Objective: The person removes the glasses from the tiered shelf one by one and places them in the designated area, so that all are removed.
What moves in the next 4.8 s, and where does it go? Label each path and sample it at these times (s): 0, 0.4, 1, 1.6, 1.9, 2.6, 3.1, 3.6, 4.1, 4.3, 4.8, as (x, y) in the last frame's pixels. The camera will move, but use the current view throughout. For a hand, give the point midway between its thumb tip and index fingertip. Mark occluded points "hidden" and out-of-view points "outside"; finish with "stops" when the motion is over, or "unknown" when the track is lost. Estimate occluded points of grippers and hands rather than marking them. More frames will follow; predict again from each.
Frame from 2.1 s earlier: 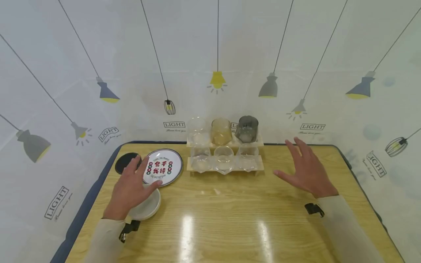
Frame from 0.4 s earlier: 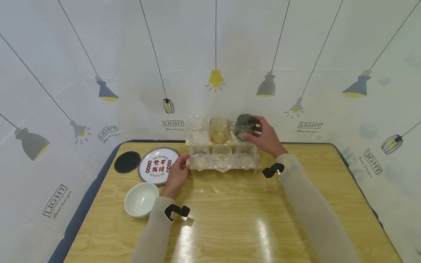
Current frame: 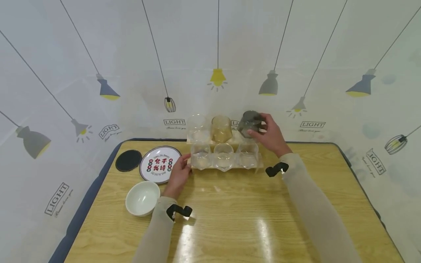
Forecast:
smoky gray faceted glass: (250, 124) (263, 124) (281, 137) (273, 168) (255, 182) (211, 191) (199, 195) stops
right hand: (251, 123) (264, 122) (281, 134) (273, 164) (255, 177) (211, 186) (200, 191) (202, 186) (216, 147) (221, 130) (220, 123)

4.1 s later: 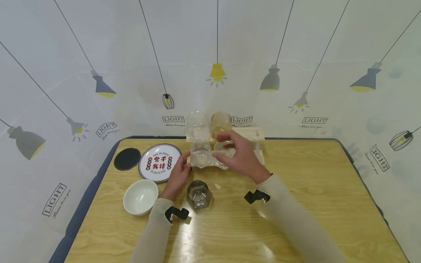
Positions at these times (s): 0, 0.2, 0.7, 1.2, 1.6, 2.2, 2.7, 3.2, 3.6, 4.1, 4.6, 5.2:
amber faceted glass: (221, 125) (221, 125) (221, 125) (226, 122) (233, 131) (240, 171) (231, 197) (227, 198) stops
right hand: (216, 145) (221, 127) (220, 120) (225, 117) (234, 127) (240, 166) (229, 190) (225, 193) (227, 186) (228, 165) (214, 141) (201, 121)

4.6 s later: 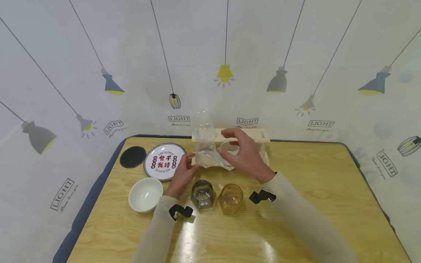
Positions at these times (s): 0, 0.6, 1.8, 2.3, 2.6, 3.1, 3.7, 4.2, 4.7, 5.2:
clear faceted glass with gold rim: (203, 126) (203, 126) (209, 118) (222, 130) (232, 146) (251, 165) (259, 188) (258, 196) stops
right hand: (220, 141) (207, 121) (208, 116) (221, 127) (231, 140) (249, 161) (255, 183) (255, 192) (255, 192) (261, 178)

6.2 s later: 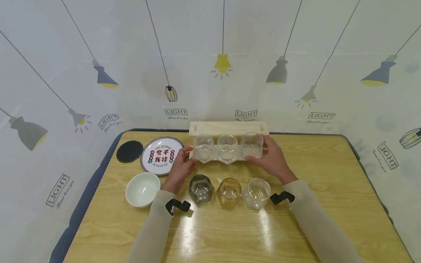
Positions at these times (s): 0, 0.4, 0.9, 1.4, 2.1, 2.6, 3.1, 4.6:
clear faceted glass: (253, 147) (252, 147) (255, 150) (251, 166) (218, 199) (202, 217) (199, 224) (199, 226)
right hand: (250, 145) (250, 145) (253, 149) (250, 166) (217, 197) (203, 213) (200, 219) (211, 195)

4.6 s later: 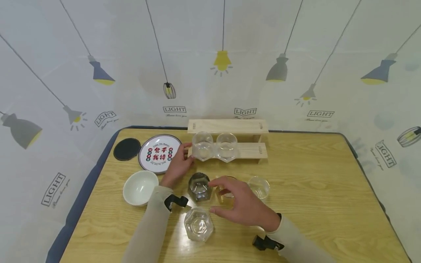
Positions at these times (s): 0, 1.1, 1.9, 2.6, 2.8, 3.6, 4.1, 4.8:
clear faceted glass with gold rim: (226, 147) (226, 147) (228, 146) (236, 149) (235, 160) (230, 214) (228, 225) (229, 226)
right hand: (210, 194) (224, 140) (225, 144) (232, 148) (231, 159) (226, 209) (224, 221) (226, 221)

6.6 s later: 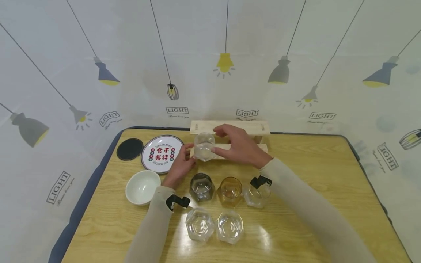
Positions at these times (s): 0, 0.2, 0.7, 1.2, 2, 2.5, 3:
iridescent clear faceted glass: (205, 148) (205, 148) (205, 146) (206, 146) (230, 155) (250, 189) (263, 215)
right hand: (213, 140) (207, 138) (202, 142) (204, 141) (227, 152) (247, 185) (258, 208)

